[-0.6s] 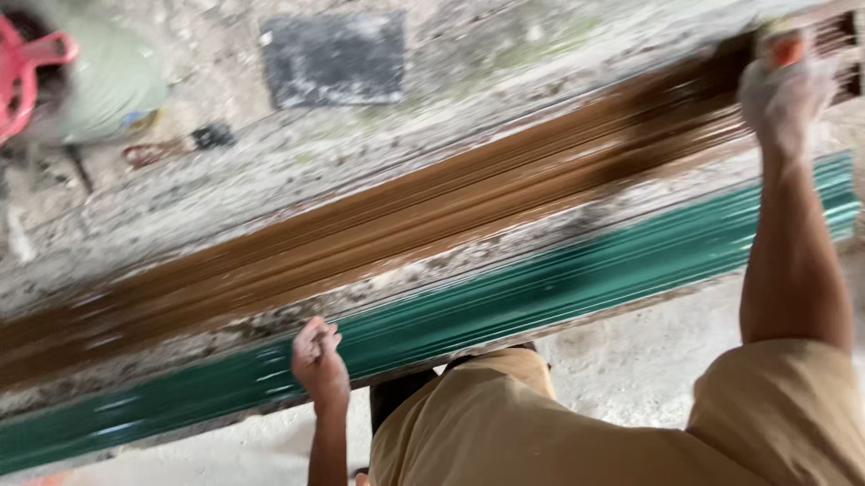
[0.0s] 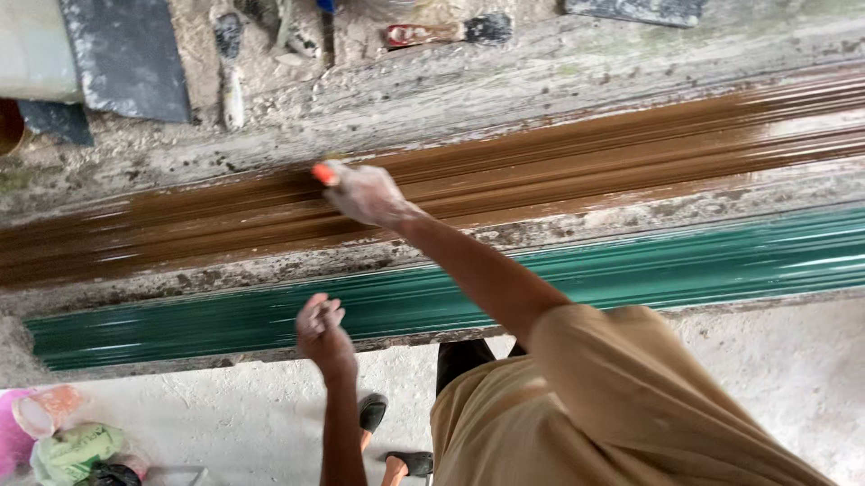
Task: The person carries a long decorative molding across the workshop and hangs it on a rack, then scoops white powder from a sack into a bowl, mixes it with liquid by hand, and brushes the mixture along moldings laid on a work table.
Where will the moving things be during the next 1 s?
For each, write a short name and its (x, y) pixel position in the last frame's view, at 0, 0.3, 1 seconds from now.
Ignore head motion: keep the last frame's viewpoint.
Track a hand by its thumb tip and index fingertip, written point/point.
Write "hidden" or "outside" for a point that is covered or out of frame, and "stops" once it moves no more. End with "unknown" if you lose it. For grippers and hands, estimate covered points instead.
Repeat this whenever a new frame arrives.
brush with orange-tipped handle: (333, 177) (378, 191) outside
left hand: (325, 306)/(322, 297) (326, 317)/(323, 309) (466, 281)/(458, 272)
right hand: (328, 191)/(324, 166) (383, 213)/(358, 180) outside

